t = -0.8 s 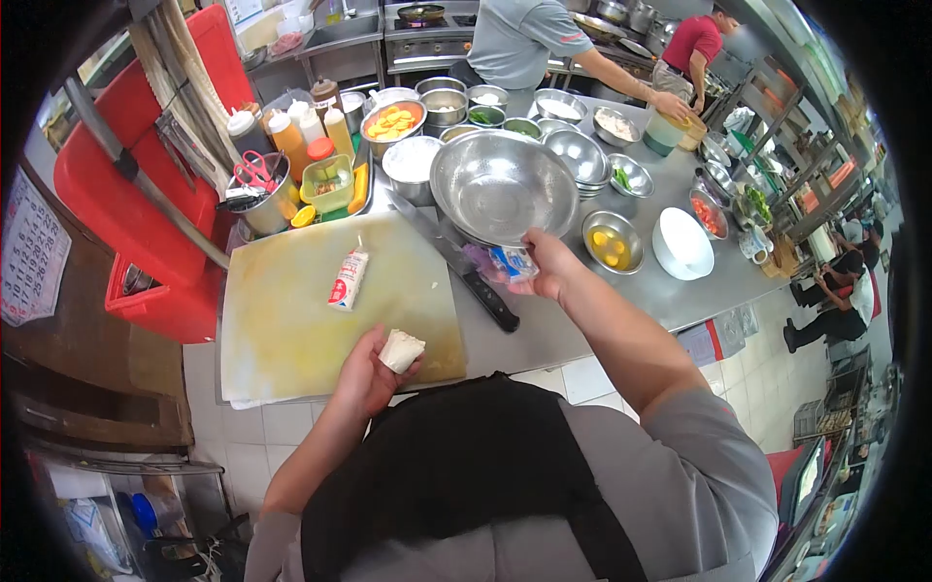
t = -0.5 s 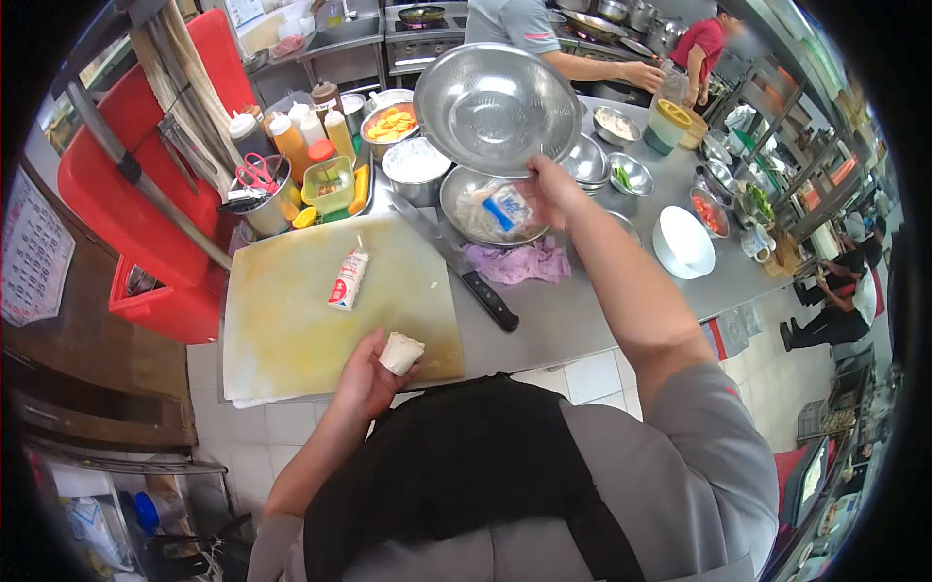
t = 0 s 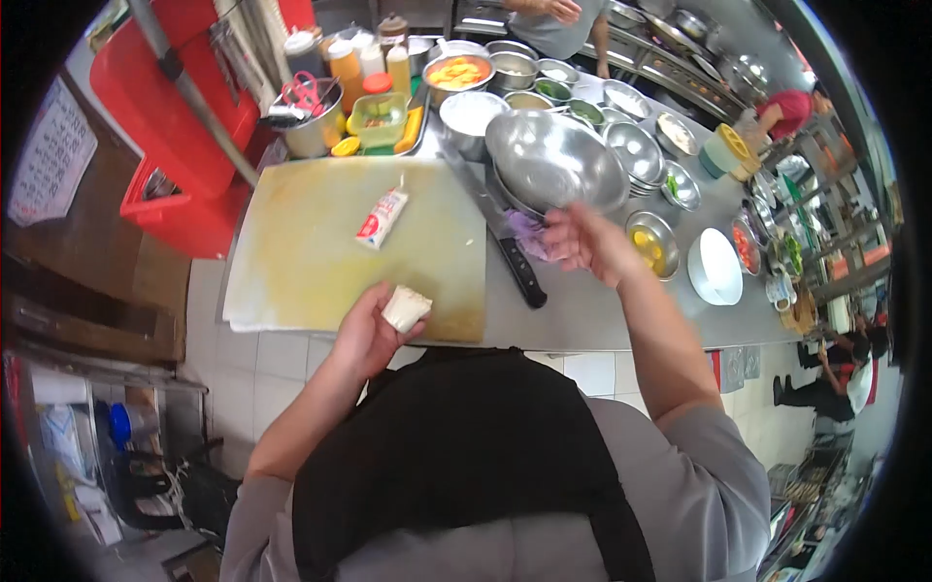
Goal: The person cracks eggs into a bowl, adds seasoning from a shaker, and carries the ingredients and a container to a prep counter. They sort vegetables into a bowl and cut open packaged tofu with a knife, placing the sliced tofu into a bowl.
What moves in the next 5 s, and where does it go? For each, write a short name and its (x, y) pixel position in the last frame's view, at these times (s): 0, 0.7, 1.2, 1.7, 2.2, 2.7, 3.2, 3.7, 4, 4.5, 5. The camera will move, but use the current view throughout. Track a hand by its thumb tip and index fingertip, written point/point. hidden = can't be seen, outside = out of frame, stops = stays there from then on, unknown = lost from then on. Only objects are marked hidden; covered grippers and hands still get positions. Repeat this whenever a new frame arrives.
large black-handled knife: (498, 226) (478, 274) (475, 290) (480, 270) (489, 289) (490, 289) (492, 280) (472, 283) (453, 294) (499, 245) (477, 216)
unwrapped white tofu piece: (406, 308) (392, 266) (394, 254) (396, 265) (409, 298) (410, 306) (386, 284) (377, 281) (367, 277) (341, 282) (332, 279)
left hand: (382, 282)/(410, 286) (355, 244)/(383, 241) (354, 229)/(392, 228) (355, 233)/(396, 246) (382, 242)/(419, 285) (384, 252)/(419, 292) (345, 254)/(378, 264) (332, 254)/(366, 256) (320, 257)/(353, 257) (299, 265)/(324, 262) (315, 245)/(333, 252)
right hand: (570, 215)/(550, 223) (550, 334)/(547, 314) (561, 344)/(552, 321) (589, 318)/(572, 298) (605, 286)/(580, 273) (596, 275)/(571, 265) (589, 299)/(564, 274) (569, 301)/(544, 275) (550, 303)/(522, 279) (588, 278)/(570, 251) (511, 272)/(511, 245)

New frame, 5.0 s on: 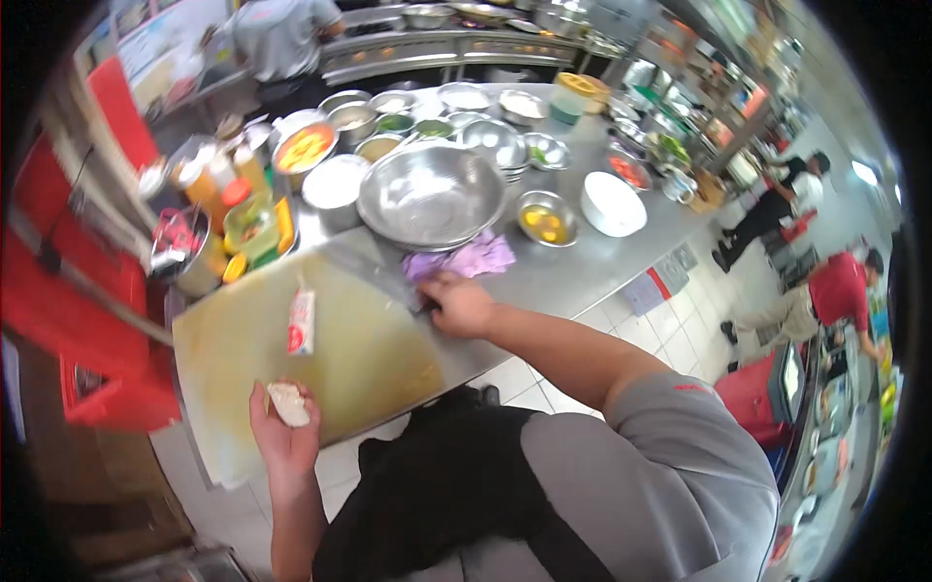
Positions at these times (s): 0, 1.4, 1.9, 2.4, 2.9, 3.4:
large black-handled knife: (382, 278) hidden hidden (414, 291) stops
unwrapped white tofu piece: (288, 403) (547, 155) stops
left hand: (258, 381)/(277, 380) (545, 135)/(539, 134) (591, 124)/(574, 120) (542, 262)/(525, 236) (496, 258)/(488, 237) (502, 319)/(471, 293)
right hand: (437, 312)/(424, 289) (657, 233)/(660, 228) (658, 232)/(661, 227) (651, 235)/(652, 234) (656, 288)/(655, 285) (665, 322)/(662, 317)

